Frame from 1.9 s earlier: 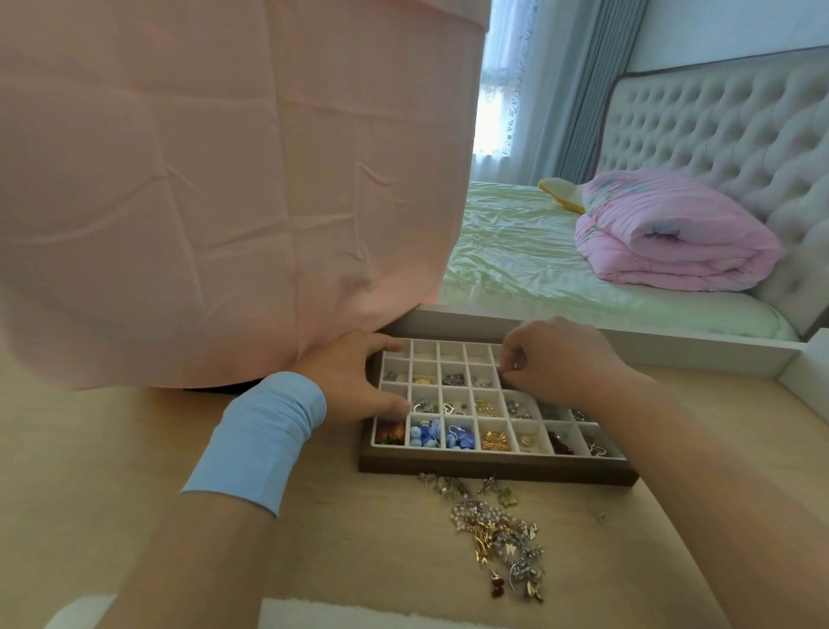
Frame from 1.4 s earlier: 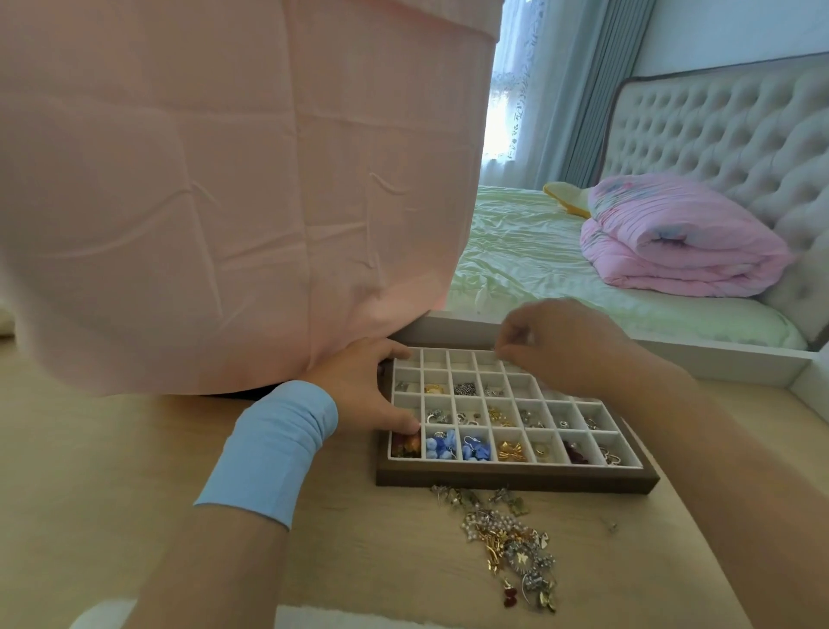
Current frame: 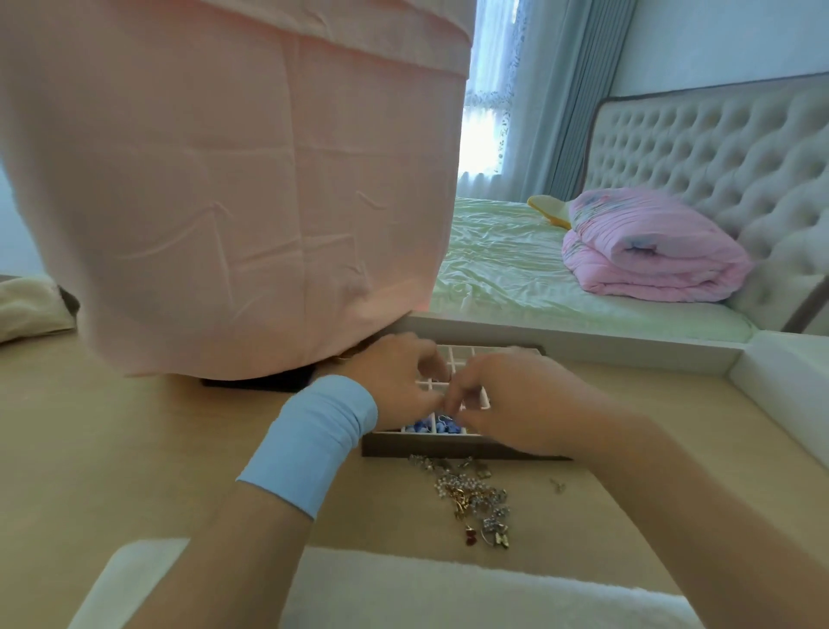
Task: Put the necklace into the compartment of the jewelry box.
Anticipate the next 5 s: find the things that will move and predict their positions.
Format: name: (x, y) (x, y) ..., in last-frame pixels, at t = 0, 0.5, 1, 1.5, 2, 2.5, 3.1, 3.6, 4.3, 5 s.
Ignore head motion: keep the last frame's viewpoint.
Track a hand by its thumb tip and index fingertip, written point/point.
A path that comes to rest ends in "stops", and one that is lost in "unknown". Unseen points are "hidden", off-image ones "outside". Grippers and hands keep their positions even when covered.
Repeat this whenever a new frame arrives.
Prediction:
small sparkly stud earring: (414, 459) (414, 459) (414, 459) (399, 456) (451, 377) (491, 349) (484, 374) hidden hidden hidden
tiny thin silver earring: (558, 486) (558, 486) (558, 486) (558, 486) (558, 486) (558, 486) (558, 486) (558, 486) (552, 475) (518, 367)
left hand: (452, 396)/(454, 376) (421, 445)/(438, 412) (377, 418)/(404, 423) (369, 416)/(389, 420) (446, 371)/(452, 374) (489, 338)/(499, 347) (475, 392)/(470, 362) (488, 390)/(486, 365) (523, 407)/(529, 411) (513, 369)/(520, 366)
right hand: (449, 409)/(442, 413) (459, 445)/(438, 446) (404, 447)/(397, 446) (395, 446)/(385, 447) (451, 375)/(451, 380) (494, 350)/(497, 354) (483, 364)/(483, 370) (519, 377)/(518, 380) (554, 467)/(548, 465) (520, 368)/(524, 368)

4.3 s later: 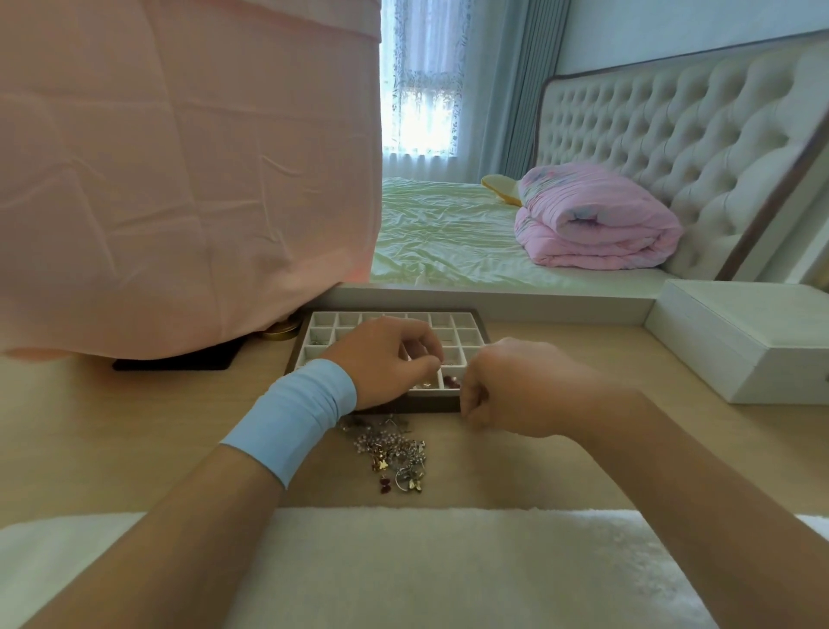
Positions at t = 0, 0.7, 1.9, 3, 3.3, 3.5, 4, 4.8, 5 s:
tiny thin silver earring: (469, 421) (429, 321) (451, 312) hidden hidden hidden hidden hidden hidden
small olive-gold earring: (402, 425) (402, 425) (402, 425) (402, 425) (401, 422) (404, 409) (424, 336) (462, 336) (463, 336)
left hand: (437, 360)/(443, 363) (425, 323)/(434, 321) (407, 339)/(410, 321) (399, 355)/(401, 333) (403, 371)/(412, 366) (405, 369)/(413, 366) (420, 334)/(425, 334) (417, 364)/(417, 338) (416, 365)/(418, 339)
right hand: (468, 413)/(464, 413) (429, 320)/(430, 319) (448, 309)/(450, 312) (414, 373)/(412, 373) (403, 414)/(393, 410) (404, 400)/(400, 403) (426, 333)/(425, 337) (462, 325)/(461, 332) (464, 325)/(462, 334)

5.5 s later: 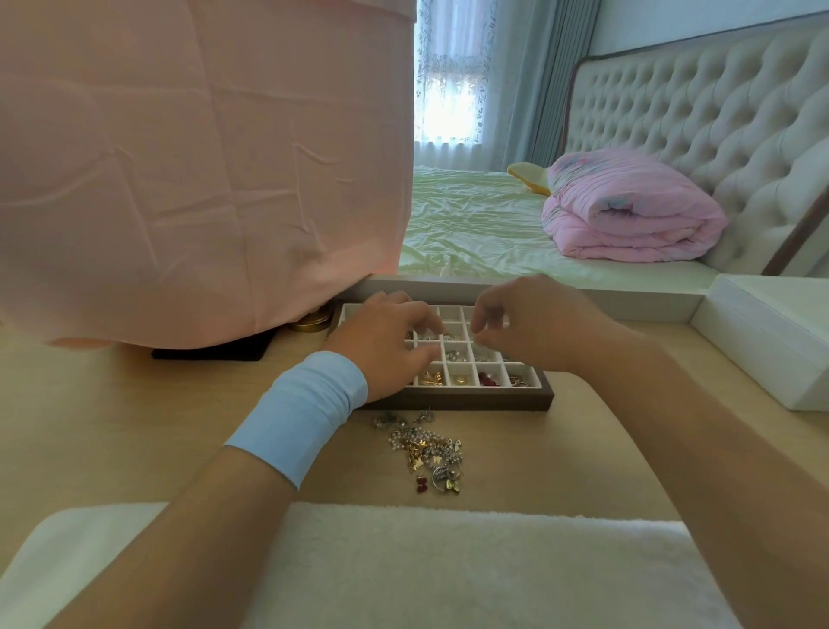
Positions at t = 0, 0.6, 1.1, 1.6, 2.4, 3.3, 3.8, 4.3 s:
gold drop earring: (452, 485) (448, 485) (456, 474) (458, 489) (442, 428) (350, 309) hidden hidden
silver hoop earring: (439, 480) (423, 471) (431, 466) (433, 458) (409, 415) (345, 352) (338, 335) (363, 311)
left hand: (442, 344)/(448, 333) (436, 485)/(436, 470) (446, 477)/(456, 456) (438, 459)/(439, 456) (399, 402)/(422, 404) (342, 341)/(351, 341) (331, 324)/(341, 326) (354, 303)/(358, 302)
right hand: (474, 330)/(474, 333) (440, 476)/(432, 469) (458, 442)/(460, 446) (454, 493)/(449, 483) (438, 427)/(438, 425) (354, 303)/(358, 312) (350, 300)/(354, 298) (354, 316)/(354, 314)

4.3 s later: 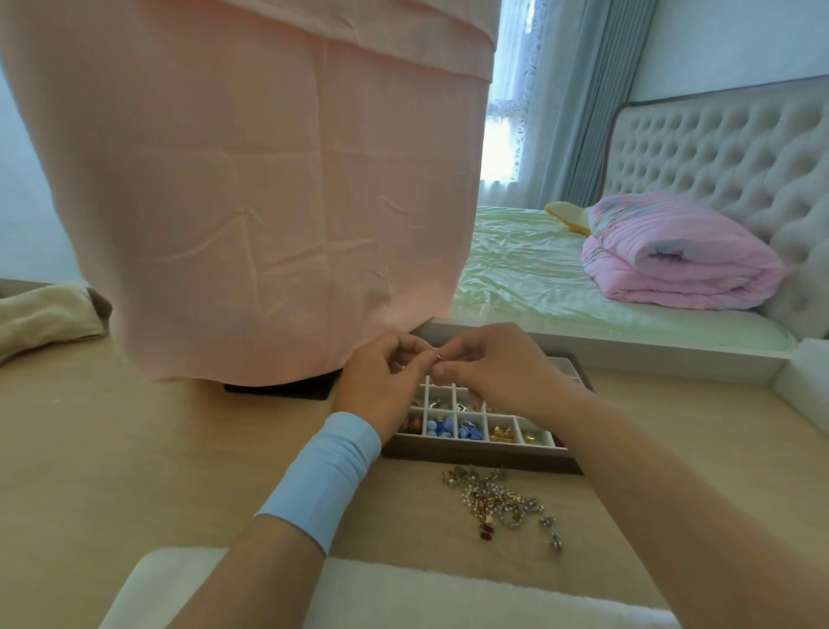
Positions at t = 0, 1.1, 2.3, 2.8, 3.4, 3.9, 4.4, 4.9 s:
small silver hook earring: (497, 473) (497, 473) (490, 464) (506, 451) (502, 424) (553, 379) (546, 360) (543, 390)
left hand: (430, 352)/(434, 351) (434, 368)/(433, 344) (492, 467)/(490, 464) (504, 461)/(506, 439) (504, 434)/(502, 423) (501, 383)/(513, 370) (491, 364)/(501, 345) (498, 371)/(503, 348)
right hand: (430, 365)/(429, 363) (438, 351)/(441, 357) (509, 457)/(481, 464) (510, 449)/(511, 452) (511, 426)/(510, 431) (550, 375)/(552, 380) (544, 356)/(543, 362) (547, 380)/(547, 389)

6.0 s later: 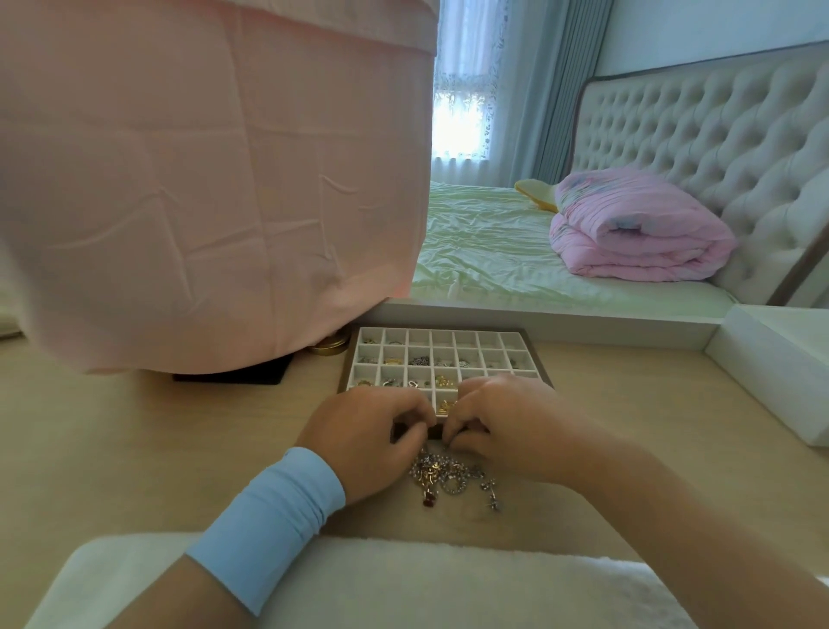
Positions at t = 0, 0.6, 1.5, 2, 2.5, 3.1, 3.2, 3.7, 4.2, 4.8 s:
ornate silver earring: (440, 441) (451, 397) (431, 394) (422, 347) (414, 320) (414, 330) (413, 330) (415, 333) stops
ornate silver earring: (397, 451) (397, 451) (397, 451) (397, 451) (397, 451) (397, 451) (397, 451) (397, 451) (407, 454) (404, 424)
left hand: (426, 424)/(436, 426) (441, 402)/(447, 387) (441, 391)/(443, 383) (415, 359)/(432, 338) (369, 334)/(387, 317) (349, 340)/(374, 322) (354, 342)/(377, 325) (420, 358)/(426, 358) (417, 446)/(426, 425) (400, 418)/(404, 423)
right hand: (447, 436)/(436, 438) (453, 385)/(445, 397) (431, 383)/(443, 394) (426, 346)/(421, 340) (414, 314)/(415, 320) (416, 327)/(416, 334) (412, 331)/(409, 333) (429, 368)/(425, 368) (411, 442)/(399, 437) (398, 429)/(389, 413)

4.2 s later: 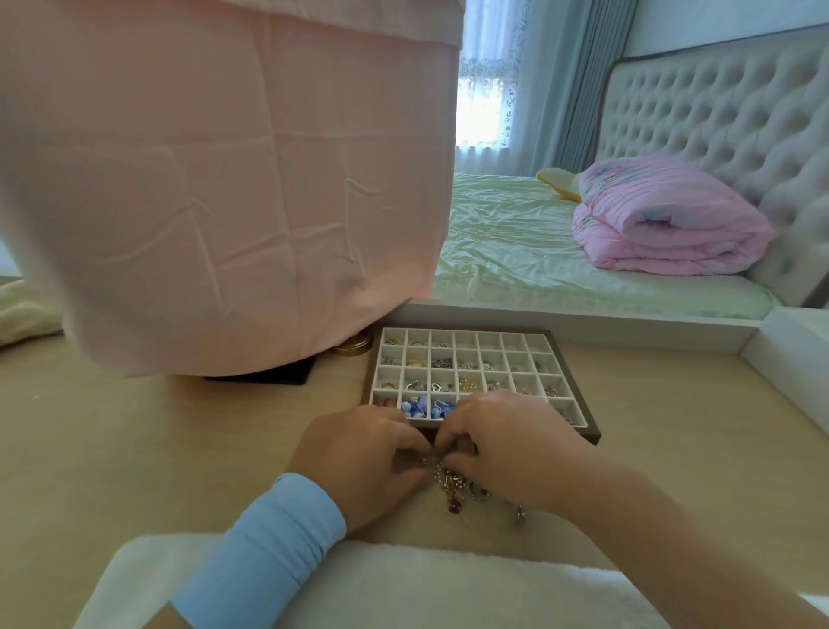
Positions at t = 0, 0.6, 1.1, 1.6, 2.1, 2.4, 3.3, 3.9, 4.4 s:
ornate silver earring: (431, 459) (429, 431) (439, 393) (470, 323) (440, 343) (440, 343) (440, 343) hidden hidden
small olive-gold earring: (438, 451) (438, 451) (438, 451) (438, 451) (438, 451) (438, 451) (438, 451) (446, 439) (454, 385)
left hand: (443, 454)/(451, 431) (426, 425)/(430, 430) (433, 390)/(438, 392) (447, 327)/(453, 320) (456, 367)/(439, 321) (457, 367)/(440, 322) (442, 453)/(455, 433) (441, 441)/(439, 441) (450, 381)/(454, 386)
right hand: (436, 448)/(423, 442) (424, 436)/(414, 419) (445, 394)/(435, 377) (472, 317)/(465, 314) (460, 335)/(450, 335) (467, 334)/(458, 326) (460, 447)/(452, 449) (448, 440)/(441, 432) (455, 397)/(452, 381)

